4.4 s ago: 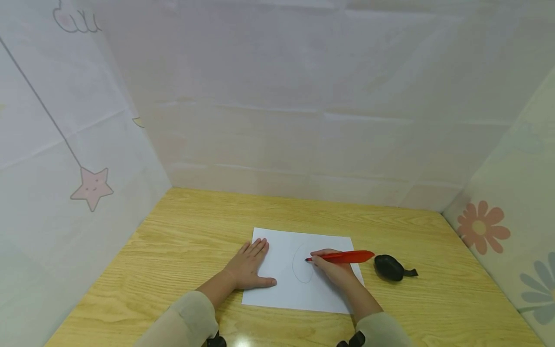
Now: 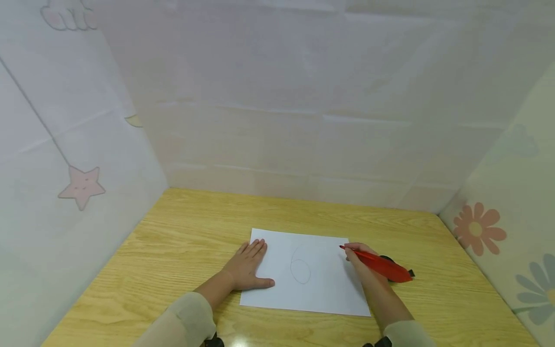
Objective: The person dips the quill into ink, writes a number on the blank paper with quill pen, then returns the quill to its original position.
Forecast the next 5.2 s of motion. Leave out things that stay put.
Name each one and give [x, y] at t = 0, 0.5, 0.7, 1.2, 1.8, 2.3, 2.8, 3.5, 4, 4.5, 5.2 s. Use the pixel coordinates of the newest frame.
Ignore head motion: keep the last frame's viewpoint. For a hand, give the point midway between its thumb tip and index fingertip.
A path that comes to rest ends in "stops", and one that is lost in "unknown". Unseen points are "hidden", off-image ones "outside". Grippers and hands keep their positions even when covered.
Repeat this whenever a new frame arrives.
red feather quill pen: [376, 264] [393, 269] [397, 271] [411, 276] [405, 282] [406, 286] [416, 293] [422, 307] stops
right hand: [352, 246] [370, 248] [375, 249] [391, 252] [403, 255] [412, 258] [415, 261] [417, 273] [416, 276] [416, 277] [421, 262]

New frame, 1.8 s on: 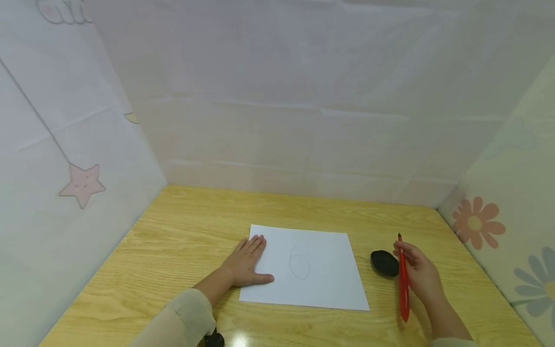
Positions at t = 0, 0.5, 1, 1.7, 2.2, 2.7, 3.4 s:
red feather quill pen: [403, 278] [405, 281] [415, 288] [420, 301] stops
right hand: [402, 250] [410, 253] [413, 256] [416, 268] [414, 271] [415, 272] [420, 257]

